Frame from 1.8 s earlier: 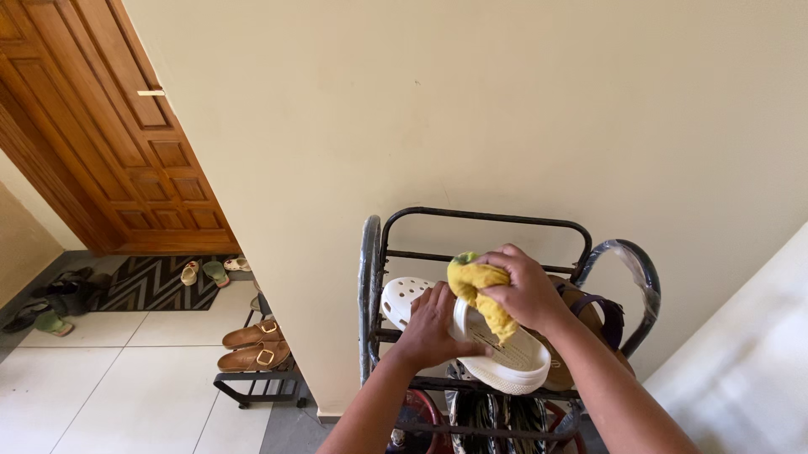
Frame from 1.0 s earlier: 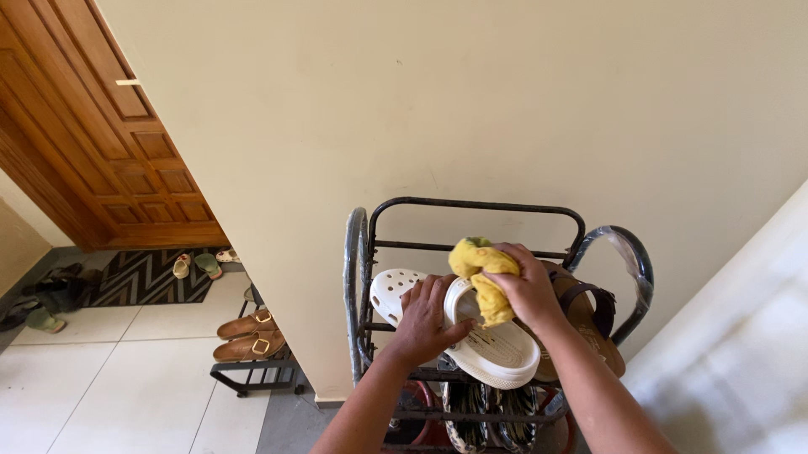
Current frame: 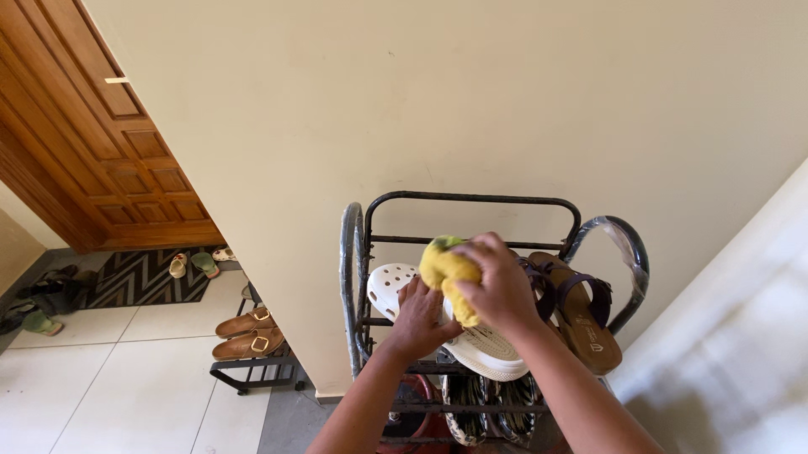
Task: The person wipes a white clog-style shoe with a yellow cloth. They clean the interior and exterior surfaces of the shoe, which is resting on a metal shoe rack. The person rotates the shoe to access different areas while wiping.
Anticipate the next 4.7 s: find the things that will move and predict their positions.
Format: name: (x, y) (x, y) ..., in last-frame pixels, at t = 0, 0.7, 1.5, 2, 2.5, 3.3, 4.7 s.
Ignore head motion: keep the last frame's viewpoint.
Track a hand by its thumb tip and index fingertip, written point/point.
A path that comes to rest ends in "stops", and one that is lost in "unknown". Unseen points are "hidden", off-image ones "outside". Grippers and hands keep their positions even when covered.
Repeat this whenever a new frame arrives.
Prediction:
yellow cloth: (449, 274) (441, 295) (448, 274) (443, 279) (474, 266) (498, 285) (469, 308)
left hand: (464, 323)/(453, 275) (388, 268)/(418, 249) (401, 273)/(435, 253) (398, 271)/(432, 253) (429, 277)/(432, 255) (458, 301)/(436, 252) (439, 270)/(460, 264)
right hand: (461, 279)/(458, 258) (448, 320)/(436, 299) (455, 298)/(446, 272) (439, 302)/(439, 287) (472, 260)/(479, 237) (500, 285)/(513, 272) (471, 297)/(465, 298)

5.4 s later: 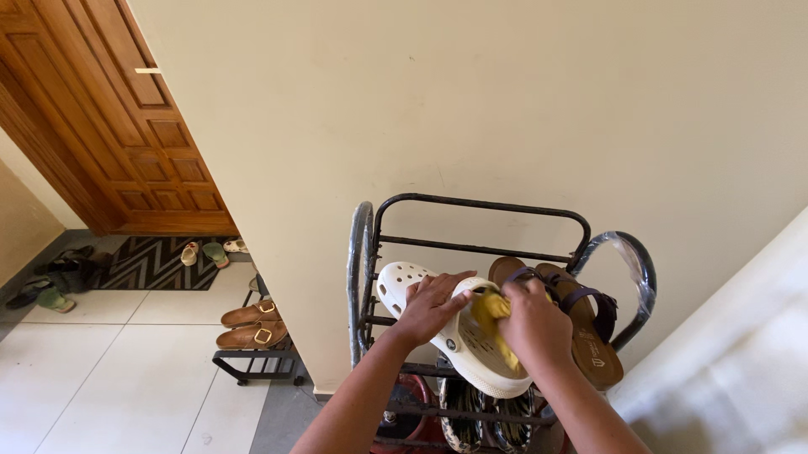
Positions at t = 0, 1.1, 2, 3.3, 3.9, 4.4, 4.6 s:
yellow cloth: (496, 320) (474, 323) (468, 319) (469, 306) (468, 302) (470, 301) (506, 343)
white clog shoe: (454, 325) (457, 325) (455, 318) (459, 303) stops
left hand: (468, 292)/(473, 273) (454, 274)/(470, 274) (467, 293)/(451, 273) (459, 292)/(443, 265) stops
right hand: (506, 319)/(507, 292) (465, 325)/(465, 301) (478, 332)/(476, 316) (482, 326)/(460, 298) (480, 325)/(460, 298) (481, 323)/(463, 297) (500, 343)/(492, 320)

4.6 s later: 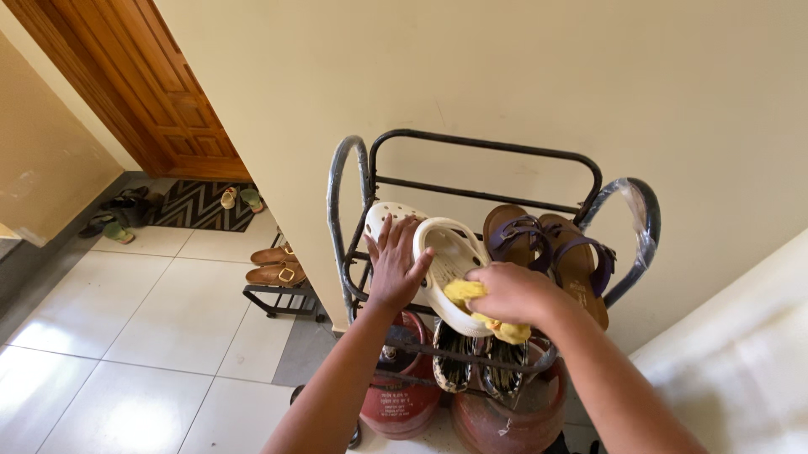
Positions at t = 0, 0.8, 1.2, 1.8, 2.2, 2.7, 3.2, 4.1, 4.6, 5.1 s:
yellow cloth: (477, 304) (430, 243) (443, 276) (438, 261) (435, 245) (448, 239) (435, 233) (431, 227) (436, 238) (439, 249)
white clog shoe: (433, 264) (419, 246) (412, 245) (418, 242) stops
left hand: (433, 251)/(419, 223) (410, 247)/(400, 220) (410, 245)/(398, 219) stops
right hand: (469, 304)/(468, 280) (434, 266)/(427, 242) (454, 293)/(442, 273) (450, 278)/(426, 252) (440, 270)/(433, 250) (444, 257)/(431, 246) (431, 254)/(421, 242) (437, 263)/(424, 239) (449, 274)/(429, 249) (458, 280)/(434, 257)

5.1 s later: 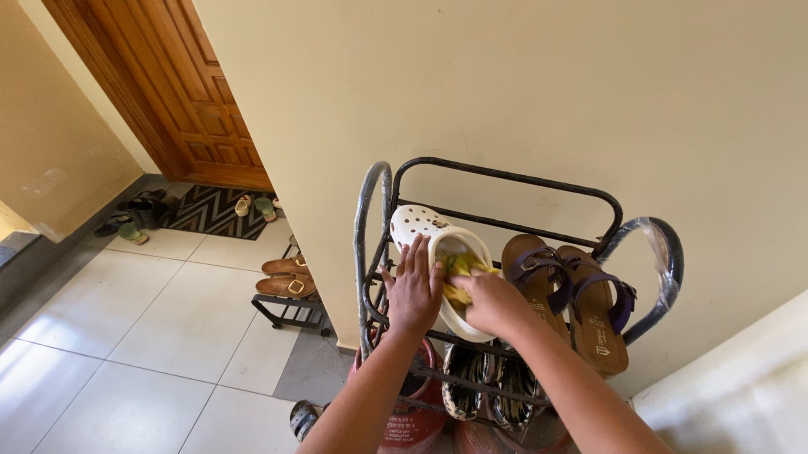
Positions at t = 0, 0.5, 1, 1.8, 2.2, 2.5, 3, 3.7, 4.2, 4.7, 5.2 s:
yellow cloth: (462, 275) (469, 295) (471, 295) (461, 271) (470, 294) (459, 261) (447, 240) (456, 256) (462, 267) (462, 271) (459, 260)
right hand: (479, 307)/(456, 282) (500, 318)/(462, 300) (492, 315)/(466, 299) (478, 302)/(456, 282) (490, 315)/(465, 298) (466, 289)/(453, 271) (441, 258)/(435, 244) (458, 276)/(453, 268) (474, 294)/(459, 277) (476, 293)/(458, 275) (463, 282)/(447, 258)

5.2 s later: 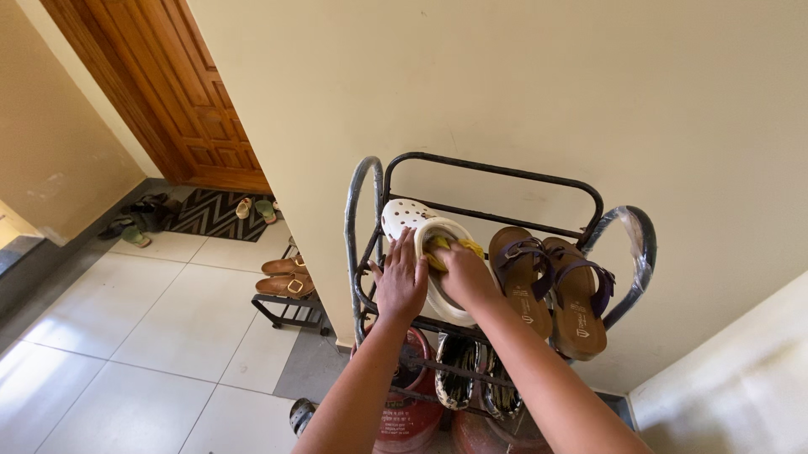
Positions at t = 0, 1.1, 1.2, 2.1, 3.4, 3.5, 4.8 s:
yellow cloth: (442, 251) (433, 252) (435, 249) (434, 240) (436, 255) (436, 256) (453, 283)
right hand: (446, 272)/(430, 250) (446, 265)/(442, 246) (449, 266)/(449, 253) (431, 264)/(431, 264) (453, 280)/(435, 247) (453, 272)/(433, 248) (461, 291)/(455, 285)

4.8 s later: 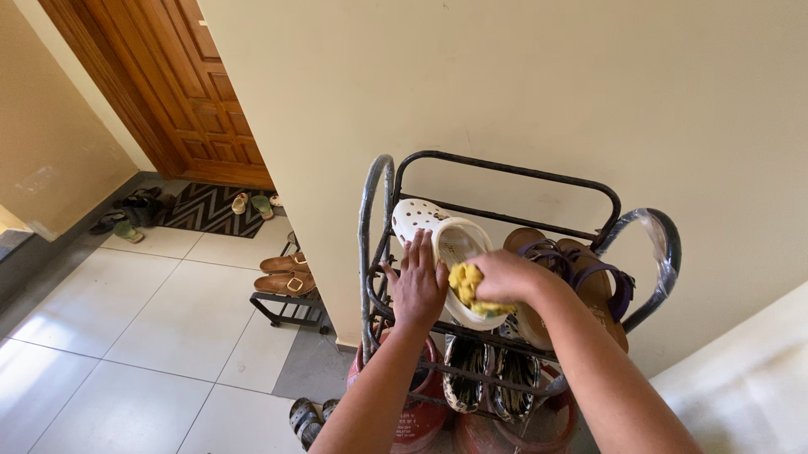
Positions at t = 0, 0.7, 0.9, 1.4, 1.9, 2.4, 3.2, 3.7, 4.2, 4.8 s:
yellow cloth: (471, 286) (452, 259) (448, 260) (451, 262) (447, 263) (451, 264) (460, 272) (454, 270) (452, 261) (457, 263)
right hand: (480, 295)/(473, 289) (472, 275)/(468, 270) (462, 274)/(454, 260) (461, 274)/(453, 257) (461, 268)/(467, 268) (463, 276)/(459, 263) (494, 291)/(476, 276) (469, 280)/(455, 260) (458, 261)/(452, 253) (469, 283)/(455, 251)

